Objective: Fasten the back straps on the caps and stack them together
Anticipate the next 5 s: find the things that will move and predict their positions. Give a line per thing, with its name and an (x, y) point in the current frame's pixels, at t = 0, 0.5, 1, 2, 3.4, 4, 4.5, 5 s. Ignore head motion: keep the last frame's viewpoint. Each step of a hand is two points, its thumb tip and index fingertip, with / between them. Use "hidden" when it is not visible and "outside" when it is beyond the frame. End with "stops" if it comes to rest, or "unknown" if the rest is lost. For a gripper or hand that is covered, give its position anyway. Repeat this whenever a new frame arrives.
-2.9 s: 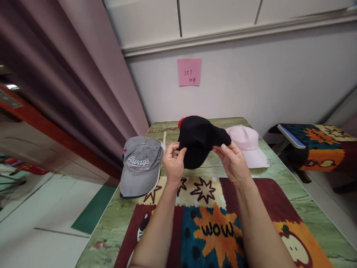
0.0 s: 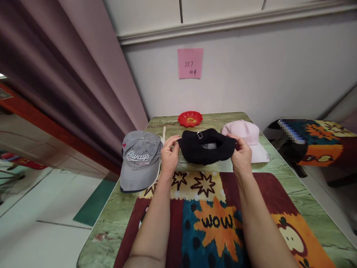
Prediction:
black baseball cap: (205, 147) (206, 153) (206, 153) (205, 154) (206, 154) (210, 155) (209, 154) (208, 153)
left hand: (181, 142)/(182, 140) (180, 147)/(184, 144) (205, 156)/(206, 143) (198, 148)/(195, 147) (205, 152)/(206, 146) (202, 149)/(201, 144) (204, 149)/(203, 143) (205, 150)/(203, 142)
right hand: (226, 141)/(227, 138) (233, 141)/(227, 139) (208, 151)/(207, 149) (216, 146)/(212, 144) (208, 146)/(207, 149) (240, 140)/(236, 135) (217, 142)/(217, 147) (213, 145)/(216, 154)

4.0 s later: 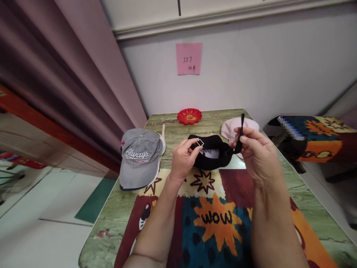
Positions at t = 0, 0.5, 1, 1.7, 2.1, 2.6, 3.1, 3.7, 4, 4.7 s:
left hand: (201, 146)/(200, 142) (203, 146)/(202, 140) (204, 147)/(203, 139) (204, 148)/(203, 141) (204, 148)/(203, 140) (205, 149)/(204, 141) (204, 149)/(205, 142) (205, 151)/(204, 142) (206, 149)/(202, 151) (193, 143)/(192, 153)
right hand: (239, 137)/(236, 131) (216, 139)/(216, 144) (213, 142)/(215, 151) (209, 142)/(213, 153) (207, 143)/(212, 153) (207, 146)/(209, 153) (209, 146)/(207, 148) (208, 143)/(208, 145) (208, 143)/(209, 147) (202, 153)/(202, 145)

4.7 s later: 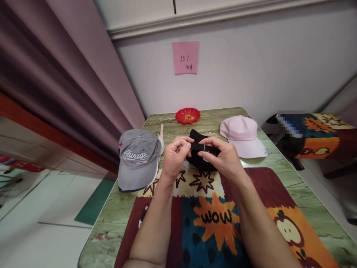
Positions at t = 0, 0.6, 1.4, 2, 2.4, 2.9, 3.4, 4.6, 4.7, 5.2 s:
left hand: (191, 144)/(190, 153) (200, 147)/(201, 146) (194, 144)/(191, 146) (195, 144)/(193, 147) (199, 145)/(196, 147) (200, 154)/(196, 145) (206, 153)/(201, 147) (205, 153)/(202, 146) (206, 153)/(203, 145) (209, 154)/(205, 144)
right hand: (200, 153)/(200, 145) (199, 153)/(197, 146) (209, 149)/(212, 137) (203, 150)/(200, 141) (202, 150)/(196, 142) (203, 147)/(201, 145) (208, 139)/(209, 146) (212, 137)/(212, 139) (214, 136)/(214, 139) (212, 138)/(212, 143)

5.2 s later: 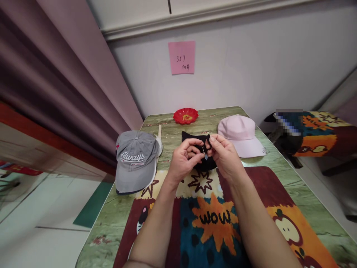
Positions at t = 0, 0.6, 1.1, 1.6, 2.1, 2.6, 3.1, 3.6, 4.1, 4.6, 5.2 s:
left hand: (206, 155)/(202, 144) (204, 153)/(200, 145) (201, 154)/(202, 148) (200, 154)/(203, 149) (202, 154)/(204, 150) (202, 155)/(205, 150) (201, 156)/(207, 151) (198, 151)/(197, 145) (200, 152)/(195, 149) (196, 152)/(195, 150) (193, 151)/(193, 151)
right hand: (208, 138)/(208, 143) (208, 140)/(209, 147) (206, 146)/(209, 152) (204, 149)/(208, 154) (204, 149)/(206, 151) (208, 151)/(206, 151) (208, 150)/(206, 151) (198, 153)/(200, 139) (202, 152)/(196, 144) (202, 152)/(196, 146) (196, 151)/(194, 147)

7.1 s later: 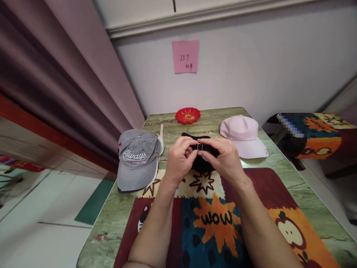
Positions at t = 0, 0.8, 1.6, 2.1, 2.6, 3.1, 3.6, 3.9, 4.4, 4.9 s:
black baseball cap: (201, 152) (200, 152) (198, 151) (200, 152) (200, 152) (201, 153) (201, 153) (202, 153) (204, 162) (206, 156)
left hand: (195, 150)/(200, 145) (199, 147)/(194, 149) (196, 147)/(189, 147) (199, 149)/(200, 148) (199, 151)/(196, 155) (195, 149)/(193, 150) (177, 154)/(188, 140) (183, 148)/(179, 145) (172, 135)/(184, 130) (183, 139)/(195, 137)
right hand: (200, 150)/(198, 142) (197, 150)/(198, 144) (199, 151)/(200, 138) (207, 146)/(204, 149) (201, 150)/(201, 154) (230, 141)/(224, 136) (224, 156)/(213, 153) (219, 147)/(215, 142) (221, 139)/(221, 136) unknown

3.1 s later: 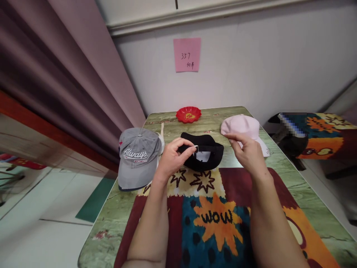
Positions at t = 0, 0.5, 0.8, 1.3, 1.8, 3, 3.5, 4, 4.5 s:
black baseball cap: (202, 152) (202, 152) (202, 152) (204, 161) (206, 155) (213, 154) (178, 131) (223, 90) (244, 127)
left hand: (195, 148)/(194, 149) (178, 153)/(188, 139) (183, 147)/(180, 144) (173, 134)/(185, 129) (184, 138)/(195, 136) (192, 144)/(193, 141) (154, 131)/(158, 125) (170, 133)/(181, 133) (177, 138)/(181, 136)
right hand: (231, 140)/(225, 136) (224, 156)/(213, 152) (220, 146)/(215, 141) (222, 138)/(221, 135) unknown

